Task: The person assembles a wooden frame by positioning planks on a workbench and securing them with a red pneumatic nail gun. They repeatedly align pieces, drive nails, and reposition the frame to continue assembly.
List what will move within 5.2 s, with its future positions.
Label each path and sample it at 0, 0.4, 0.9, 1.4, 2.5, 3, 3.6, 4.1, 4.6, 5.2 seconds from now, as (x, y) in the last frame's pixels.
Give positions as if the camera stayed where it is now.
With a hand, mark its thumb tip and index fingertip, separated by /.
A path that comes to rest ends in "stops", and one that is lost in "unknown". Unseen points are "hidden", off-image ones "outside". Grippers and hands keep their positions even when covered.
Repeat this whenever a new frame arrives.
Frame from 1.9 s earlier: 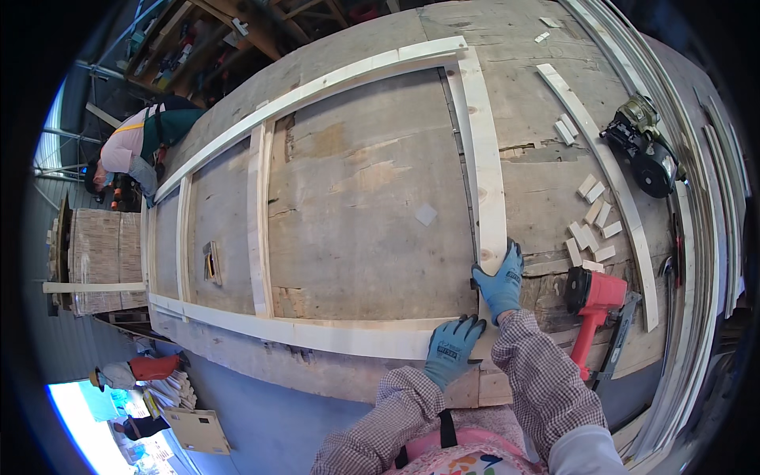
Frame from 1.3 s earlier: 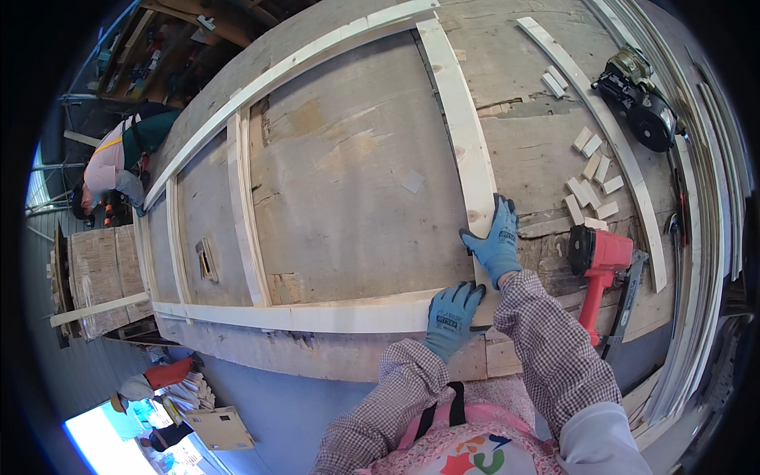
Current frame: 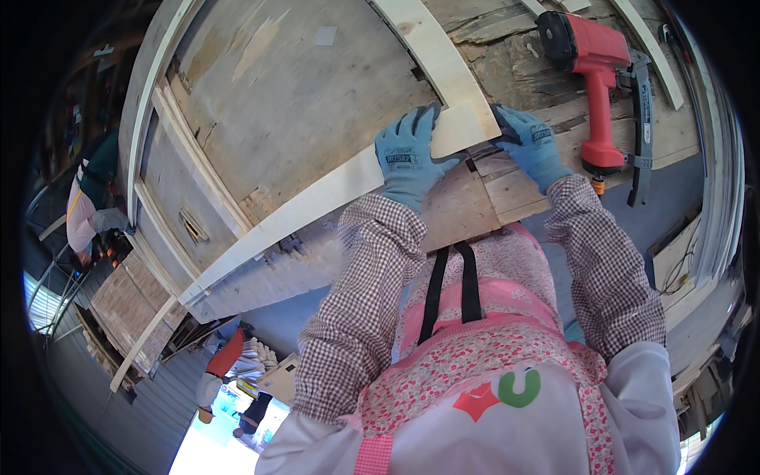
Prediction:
left hand: (460, 156)/(433, 109) (474, 150)/(440, 99) (473, 145)/(447, 98) (471, 145)/(448, 101) (478, 145)/(452, 97) (481, 145)/(452, 96) (489, 141)/(469, 92) (493, 138)/(473, 92) (493, 139)/(471, 89) (487, 138)/(466, 90)
right hand: (497, 142)/(494, 106) (498, 141)/(492, 107) (494, 137)/(487, 102) (506, 122)/(498, 92) (498, 115)/(499, 98) (497, 117)/(503, 100) (499, 124)/(497, 106) (495, 125)/(496, 106) (508, 146)/(486, 112) (499, 145)/(487, 104)

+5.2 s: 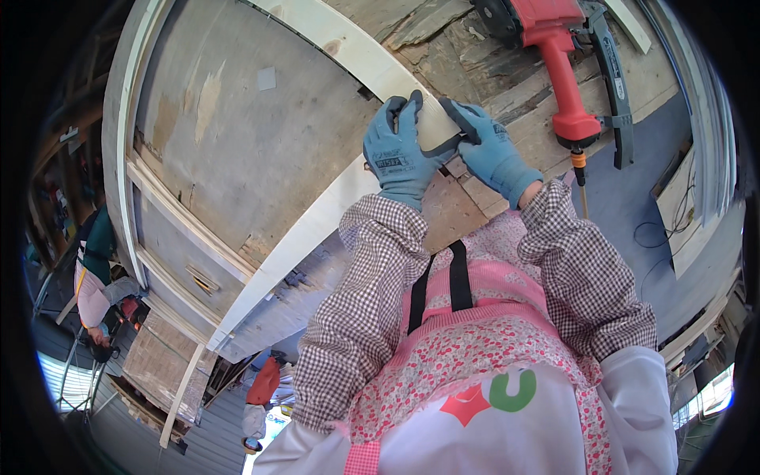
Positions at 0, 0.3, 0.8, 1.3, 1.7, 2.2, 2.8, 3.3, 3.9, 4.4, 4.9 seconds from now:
red pneumatic nail gun: (556, 42) (556, 42) (556, 42) (556, 42) (556, 42) (556, 42) (579, 37) (562, 149) (565, 174) (552, 168) (535, 176)
right hand: (465, 143)/(442, 103) (468, 142)/(445, 99) (473, 149)/(445, 105) (477, 141)/(443, 102) (475, 144)/(448, 102) (504, 102)/(525, 51) (576, 58)/(582, 58) (563, 186)/(567, 202) (557, 207)/(558, 230) (553, 208)/(549, 231) (529, 220)/(527, 233)

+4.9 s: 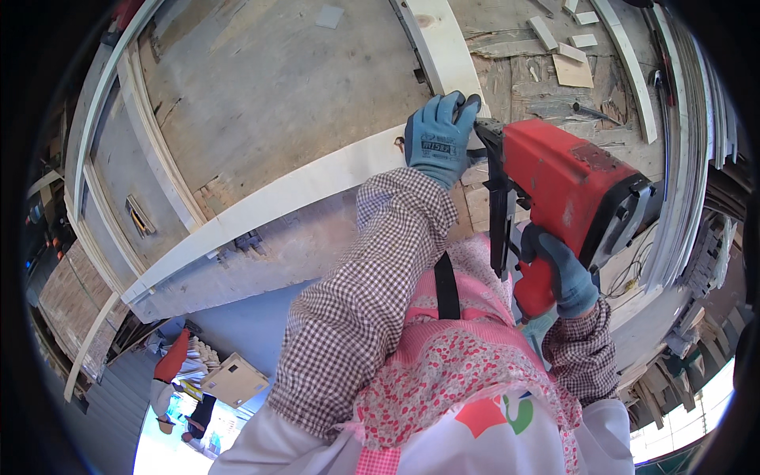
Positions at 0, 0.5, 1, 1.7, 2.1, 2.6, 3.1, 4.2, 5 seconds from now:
red pneumatic nail gun: (556, 204) (552, 224) (560, 210) (570, 207) (569, 211) (578, 205) (580, 190) (567, 196) (439, 224)
left hand: (475, 149)/(476, 100) (478, 155)/(478, 104) (476, 155)/(479, 104) (480, 153)/(478, 103) (481, 151)/(476, 103) (478, 149)/(473, 101) (491, 149)/(481, 97) (434, 155)/(422, 111) (299, 263)/(256, 249)
right hand: (543, 238)/(532, 250) (520, 274)/(530, 249) (539, 251)/(539, 229) (553, 246)/(547, 259) (551, 250)/(545, 266) (564, 245)/(555, 262) (572, 220)/(570, 248) (563, 220)/(562, 251) (443, 251)/(458, 263)

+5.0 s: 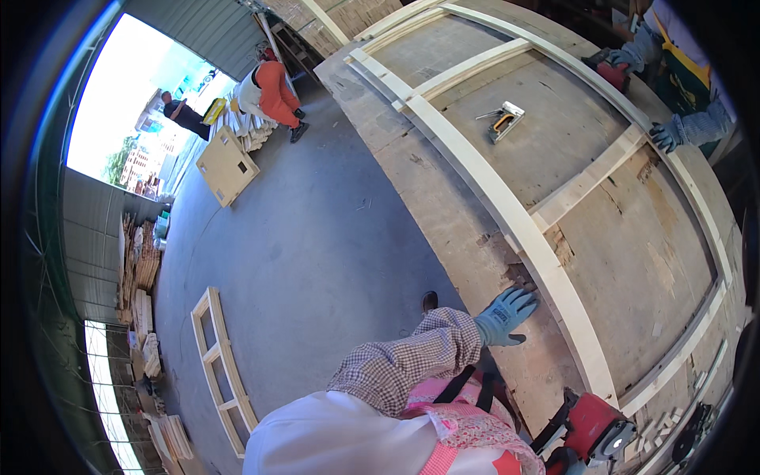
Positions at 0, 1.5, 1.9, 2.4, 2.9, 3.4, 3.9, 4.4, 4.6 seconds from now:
red pneumatic nail gun: (588, 432) (437, 62) (410, 53) stops
long pale wooden plank: (511, 208) (511, 208) (472, 167) (454, 161) (449, 154) (444, 139) (447, 135) (430, 133) (425, 135)
left hand: (522, 339)/(537, 300) (337, 75)/(343, 80) (352, 73)/(352, 73) (349, 68)/(356, 67) (356, 66)/(359, 70) (362, 66)/(359, 69) (369, 72)/(369, 77) (357, 69)/(360, 71) (357, 72)/(360, 73)
right hand: (569, 441)/(560, 451) (436, 73)/(442, 61) (365, 72)/(379, 57) (361, 78)/(371, 65) (362, 78)/(372, 66) (359, 74)/(371, 60) (359, 73)/(375, 63) (356, 73)/(371, 65) (354, 75)/(369, 64)

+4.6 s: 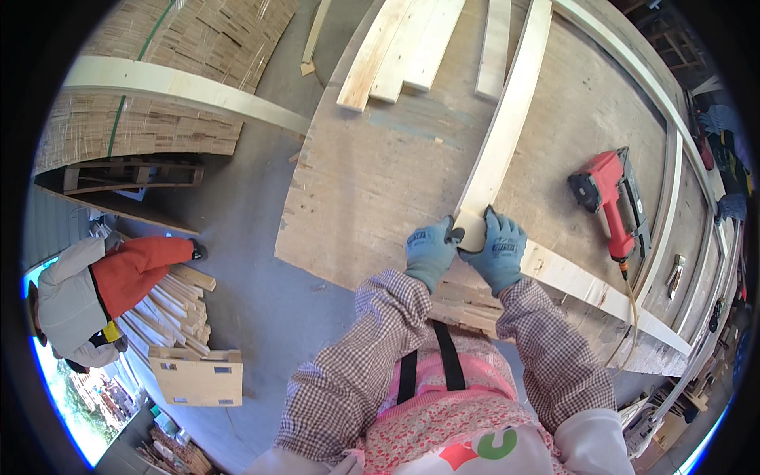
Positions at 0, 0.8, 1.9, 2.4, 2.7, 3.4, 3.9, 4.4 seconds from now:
red pneumatic nail gun: (608, 197) (602, 187) (538, 278) (531, 285) (521, 287) (549, 331) (595, 405) (615, 388)
long pale wooden plank: (606, 297) (626, 310) stops
left hand: (460, 235)/(452, 224) (439, 242)/(436, 226) (449, 230)/(448, 221) (453, 224)/(448, 221) (462, 203)/(440, 207) (420, 187)/(411, 165) (610, 321)/(637, 290) (612, 313)/(632, 287)
right hand: (464, 248)/(490, 208) (596, 209)/(618, 187) (524, 322)/(527, 323) (517, 314)/(517, 323) (504, 316)/(504, 302) (532, 369)/(531, 348) (580, 415)/(585, 406) (599, 401)/(601, 396)

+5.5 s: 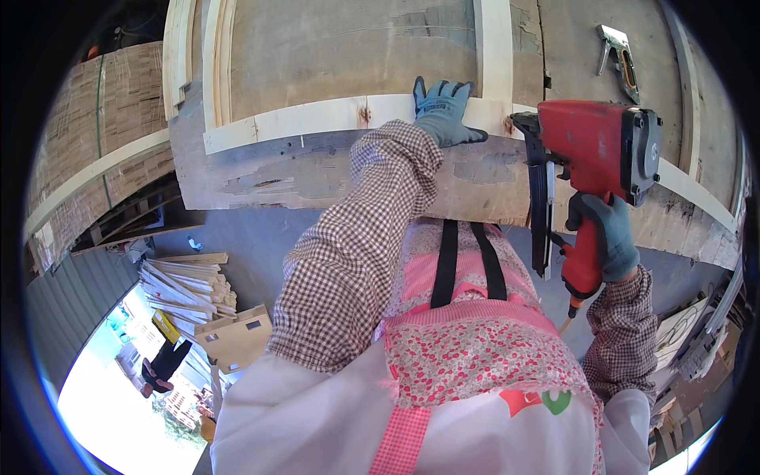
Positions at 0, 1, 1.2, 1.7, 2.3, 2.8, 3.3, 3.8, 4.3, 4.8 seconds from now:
red pneumatic nail gun: (588, 166) outside outside outside outside (624, 5) (598, 154) (578, 172) (562, 164) (633, 292)
left hand: (485, 132)/(467, 86) (490, 132)/(475, 107) (488, 140)/(475, 115) unknown
right hand: (582, 201)/(580, 215) outside outside outside outside (627, 20)/(627, 27) (598, 185)/(597, 191) (571, 201)/(571, 215) (557, 192)/(558, 208) (619, 314)/(628, 291)

